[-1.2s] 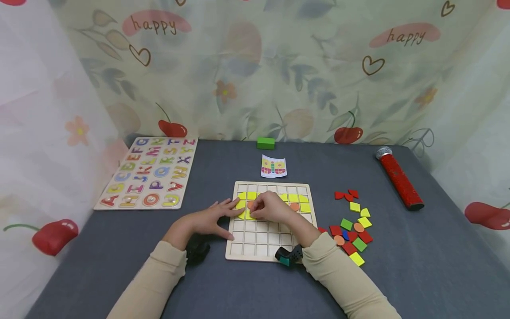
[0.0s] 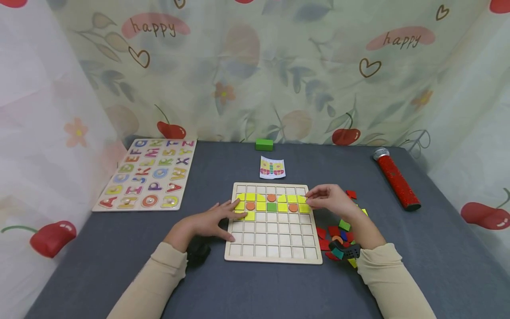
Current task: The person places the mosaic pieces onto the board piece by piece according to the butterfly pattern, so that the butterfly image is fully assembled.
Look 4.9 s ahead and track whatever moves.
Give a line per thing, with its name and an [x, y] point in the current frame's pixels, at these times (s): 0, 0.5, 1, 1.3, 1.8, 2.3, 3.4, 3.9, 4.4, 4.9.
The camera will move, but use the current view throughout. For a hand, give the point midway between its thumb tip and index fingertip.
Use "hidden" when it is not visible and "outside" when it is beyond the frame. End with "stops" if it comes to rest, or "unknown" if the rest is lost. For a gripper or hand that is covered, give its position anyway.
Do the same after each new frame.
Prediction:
yellow square tile: [352, 208] [352, 208] [352, 208] [352, 207] [352, 207] [350, 204] [282, 203] [264, 211] [261, 215] [261, 216]
right hand: [304, 198] [333, 194] [347, 200] [348, 204] [348, 206] [347, 200] [282, 198] [265, 206] [261, 212] [267, 210]

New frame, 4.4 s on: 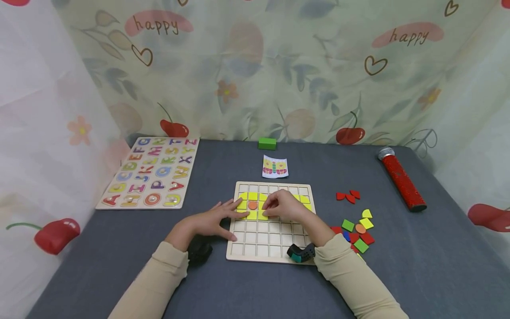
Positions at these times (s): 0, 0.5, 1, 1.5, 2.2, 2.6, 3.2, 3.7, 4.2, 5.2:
green square tile: [348, 225] [348, 225] [348, 225] [348, 225] [348, 225] [348, 224] [324, 216] [290, 216] [273, 215] [274, 216]
right hand: [263, 211] [270, 210] [298, 205] [328, 207] [346, 222] [345, 221] [322, 211] [289, 211] [274, 211] [295, 213]

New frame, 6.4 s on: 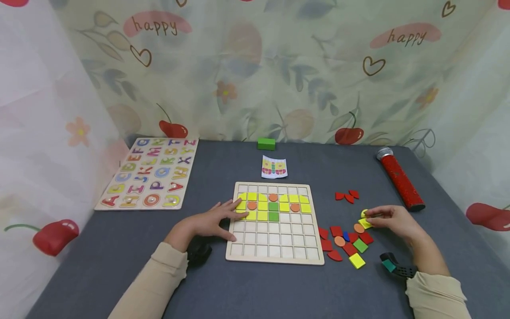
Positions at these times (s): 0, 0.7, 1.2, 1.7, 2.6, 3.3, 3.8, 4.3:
yellow square tile: [365, 223] [365, 224] [365, 225] [355, 218] [292, 213] [285, 216] stops
right hand: [361, 214] [362, 222] [362, 222] [352, 213] [291, 208] [286, 213] [310, 220] [339, 235]

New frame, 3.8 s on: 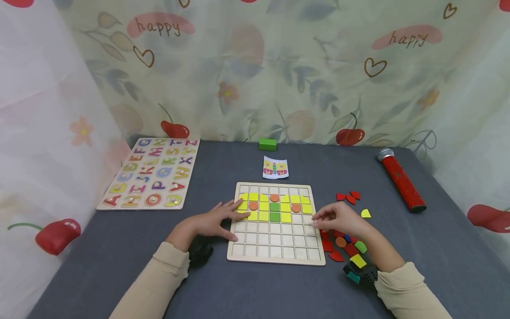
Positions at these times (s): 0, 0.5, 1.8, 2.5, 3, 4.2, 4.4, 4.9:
yellow square tile: [359, 261] [359, 261] [358, 261] [353, 256] [344, 252] [297, 218] stops
right hand: [311, 220] [340, 236] [353, 256] [349, 252] [342, 245] [296, 214] [297, 213] [328, 199]

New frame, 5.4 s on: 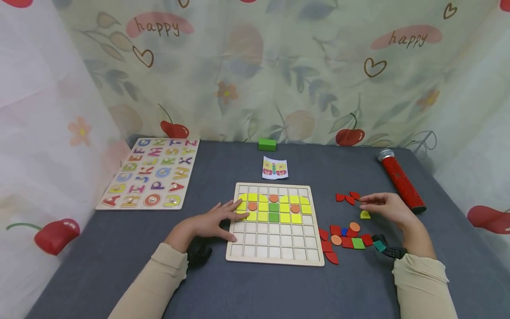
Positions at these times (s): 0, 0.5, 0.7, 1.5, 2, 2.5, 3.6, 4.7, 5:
yellow quarter-circle tile: [365, 215] [365, 214] [364, 214] [365, 214] [358, 207] [332, 207] [307, 218] stops
right hand: [356, 200] [360, 210] [360, 211] [358, 213] [354, 206] [329, 204] [305, 216] [344, 194] [345, 197]

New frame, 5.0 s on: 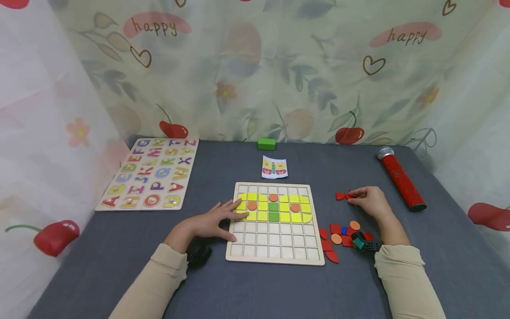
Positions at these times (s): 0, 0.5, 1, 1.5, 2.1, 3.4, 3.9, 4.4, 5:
red quarter-circle tile: [350, 198] [349, 200] [349, 201] [349, 200] [329, 211] [309, 229] stops
right hand: [345, 196] [343, 200] [344, 202] [345, 202] [326, 207] [307, 226] [327, 200] [337, 194] [333, 204]

